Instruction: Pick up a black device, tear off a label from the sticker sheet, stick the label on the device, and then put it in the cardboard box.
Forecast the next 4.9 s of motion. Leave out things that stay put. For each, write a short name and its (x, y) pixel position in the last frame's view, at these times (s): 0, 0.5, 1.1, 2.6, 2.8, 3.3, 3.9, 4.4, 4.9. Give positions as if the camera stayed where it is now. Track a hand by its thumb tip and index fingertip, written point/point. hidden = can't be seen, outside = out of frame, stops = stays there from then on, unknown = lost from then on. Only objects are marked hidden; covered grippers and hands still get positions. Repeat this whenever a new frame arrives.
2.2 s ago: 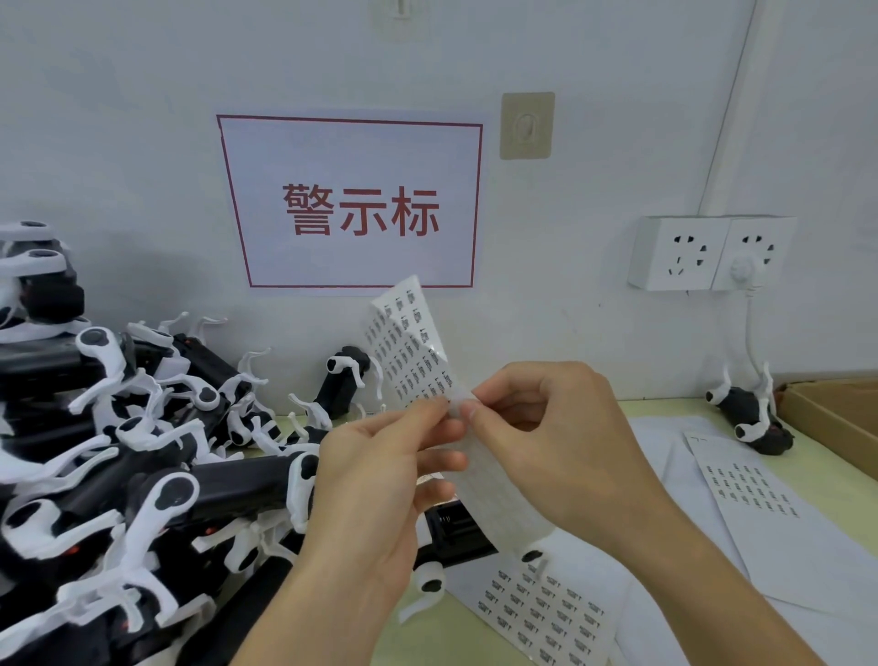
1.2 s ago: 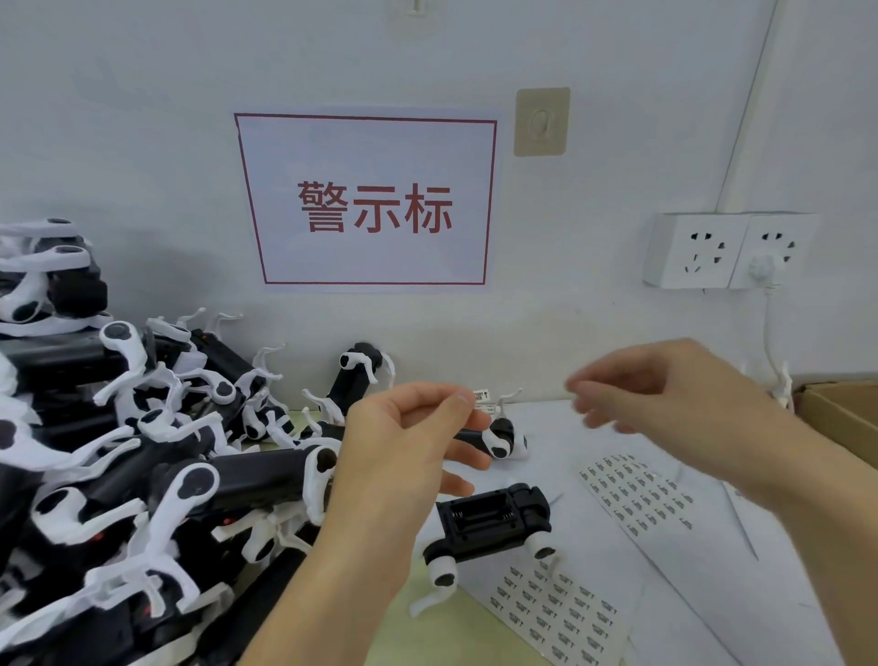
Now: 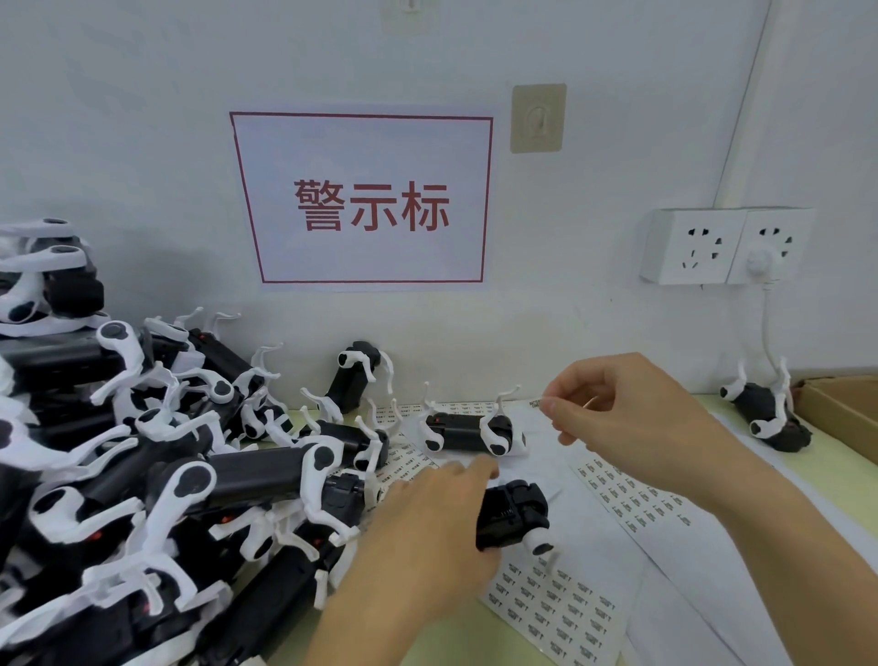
black device with white legs: (497, 516) (481, 455) (481, 442) (480, 443) (480, 443) (475, 441) stops
small white label: (535, 402) (528, 403) (514, 413) (504, 423) hidden hidden hidden hidden hidden
left hand: (502, 528)/(503, 463) (511, 458)/(495, 408) (507, 443)/(495, 373) (517, 432)/(505, 361) (508, 430)/(504, 364) (505, 423)/(503, 361) (500, 421)/(500, 357) (497, 424)/(500, 358) (499, 428)/(502, 362)
right hand: (538, 396)/(541, 414) (532, 400)/(537, 418) (516, 409)/(524, 423) (510, 412)/(515, 428) (507, 412)/(513, 428) (511, 417)/(515, 427) (509, 421)/(514, 422) (507, 424)/(510, 424) (494, 412)/(513, 422)

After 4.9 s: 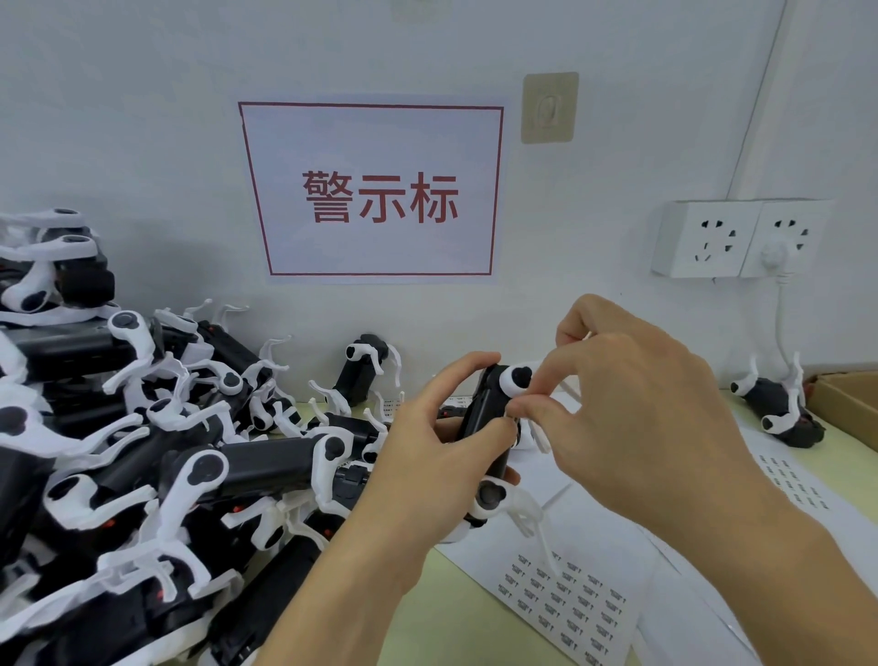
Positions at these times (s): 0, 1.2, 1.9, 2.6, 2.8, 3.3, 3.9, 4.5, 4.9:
black device with white legs: (487, 431) (476, 426) (476, 420) (484, 413) (486, 413) (480, 409) stops
small white label: hidden (487, 393) (488, 391) (505, 389) stops
left hand: (512, 420)/(515, 353) (502, 407)/(493, 344) (489, 414)/(497, 341) (508, 418)/(510, 318) (512, 422)/(513, 318) (498, 414)/(506, 317) stops
right hand: (506, 404)/(525, 414) (566, 427)/(456, 399) (576, 396)/(504, 398) (485, 385)/(514, 468) (496, 393)/(514, 470) (491, 374)/(508, 464) (489, 384)/(503, 467) (499, 394)/(509, 471) (492, 387)/(505, 468)

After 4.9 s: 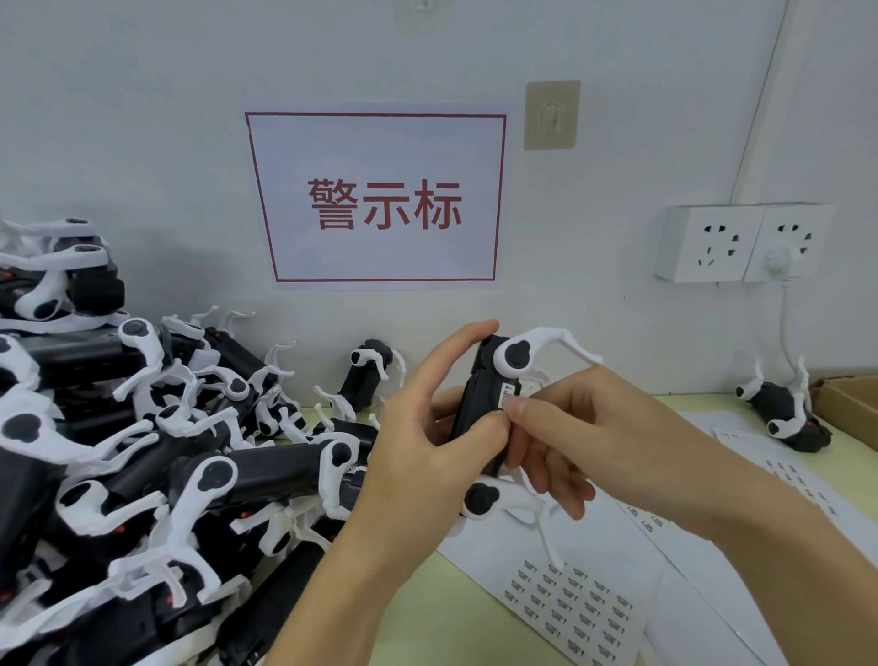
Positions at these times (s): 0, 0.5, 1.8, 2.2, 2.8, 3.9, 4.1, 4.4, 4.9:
black device with white legs: (483, 415) (484, 426) (488, 424) (489, 422) (486, 369) outside outside outside outside
small white label: (508, 395) hidden hidden (503, 417) (510, 369) outside hidden hidden hidden
left hand: (506, 418)/(517, 324) (496, 398)/(505, 347) (531, 424)/(499, 383) (497, 431)/(507, 400) (439, 364)/(450, 377) outside outside outside outside
right hand: (497, 393)/(510, 474) (548, 413)/(537, 448) (529, 372)/(489, 365) (537, 371)/(493, 357) (547, 352)/(530, 360) outside outside outside outside

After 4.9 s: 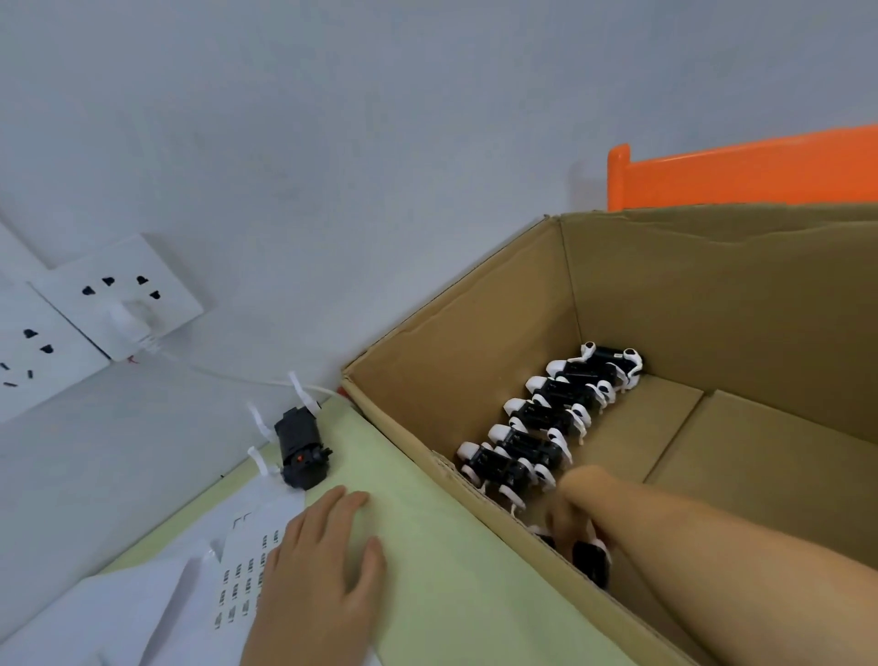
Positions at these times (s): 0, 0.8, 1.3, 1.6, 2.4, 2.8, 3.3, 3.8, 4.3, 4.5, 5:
left hand: (379, 530)/(377, 489) (371, 521)/(379, 480) (204, 579)/(200, 565) outside outside outside outside outside outside outside outside
right hand: (557, 558)/(577, 534) (519, 471)/(539, 480) (245, 606)/(204, 568) outside outside outside outside outside outside outside outside

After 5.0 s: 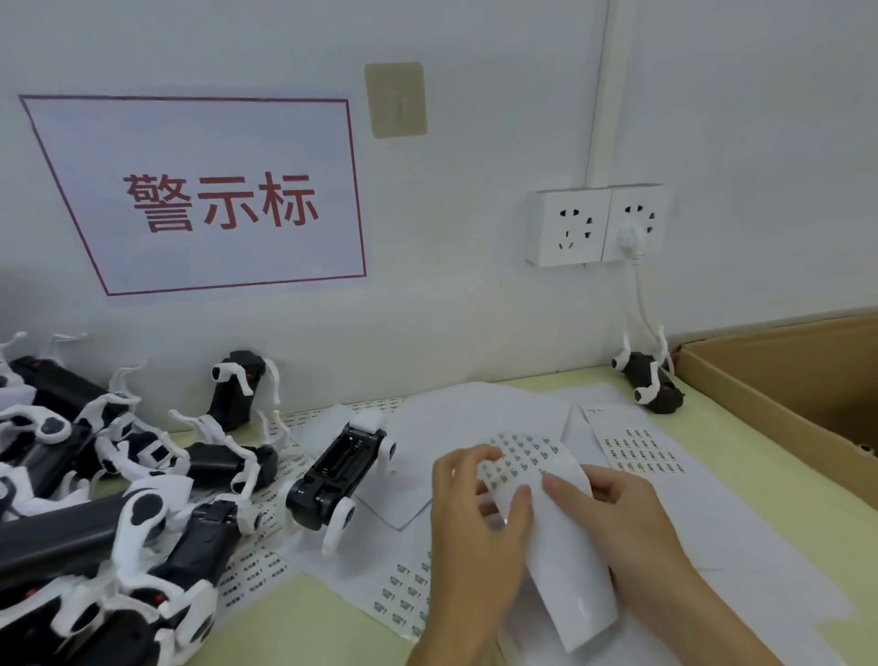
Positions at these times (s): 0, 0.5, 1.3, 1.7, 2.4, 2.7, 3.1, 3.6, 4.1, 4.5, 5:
white sticker sheet: (551, 533) (535, 520) (543, 516) (541, 525) (543, 524) (542, 528) (538, 526) stops
small white label: hidden (527, 473) hidden hidden hidden hidden hidden hidden hidden hidden (526, 491)
left hand: (525, 482)/(516, 453) (507, 472)/(518, 469) (515, 477)/(523, 479) (514, 485)/(516, 493) (515, 486)/(512, 495) (513, 487)/(516, 496) (507, 477)/(515, 487) (517, 484)/(523, 484) (507, 474)/(518, 482) (501, 470)/(510, 468) (503, 470)/(520, 495)
right hand: (540, 480)/(535, 479) (529, 488)/(515, 473) (529, 482)/(523, 498) (523, 494)/(520, 518) (525, 491)/(522, 520) (525, 496)/(531, 525) (524, 497)/(511, 506) (526, 489)/(513, 498) (523, 494)/(511, 494) (526, 492)/(512, 500) (529, 488)/(523, 511)

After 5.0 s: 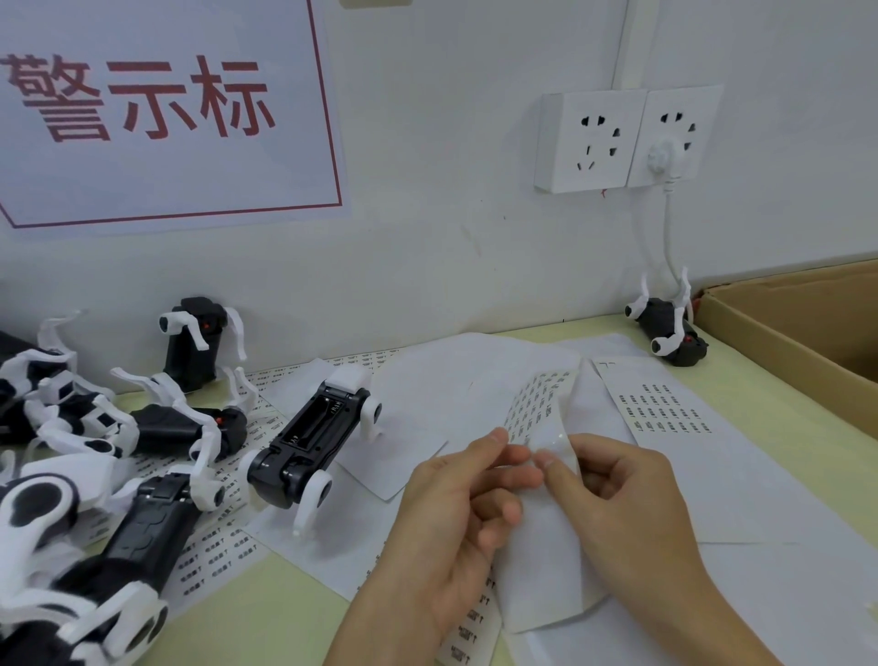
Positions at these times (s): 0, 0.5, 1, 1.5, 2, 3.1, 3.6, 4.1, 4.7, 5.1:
white sticker sheet: (545, 492) (542, 491) (540, 488) (519, 509) stops
black device with white legs: (309, 444) (309, 444) (309, 444) (309, 444) (309, 444) (309, 444) (309, 444) (309, 444) (321, 425) (338, 414)
small white label: (535, 459) (521, 441) (525, 436) (453, 444) (471, 478) (525, 453) (531, 448) (531, 443) (544, 444) (540, 440)
left hand: (509, 435)/(529, 463) (508, 438)/(532, 445) (514, 440)/(530, 417) (431, 395)/(442, 450) (434, 399)/(450, 476) (521, 453)/(532, 466) (518, 439)/(531, 456) (513, 428)/(534, 454) (370, 420)/(331, 381) (379, 410)/(334, 353)
right hand: (539, 454)/(531, 482) (537, 453)/(531, 485) (535, 453)/(520, 466) (622, 429)/(619, 484) (491, 488)/(461, 511) (518, 461)/(522, 475) (537, 455)/(533, 455) (537, 448)/(533, 462) (543, 448)/(542, 459) (544, 444)/(543, 460)

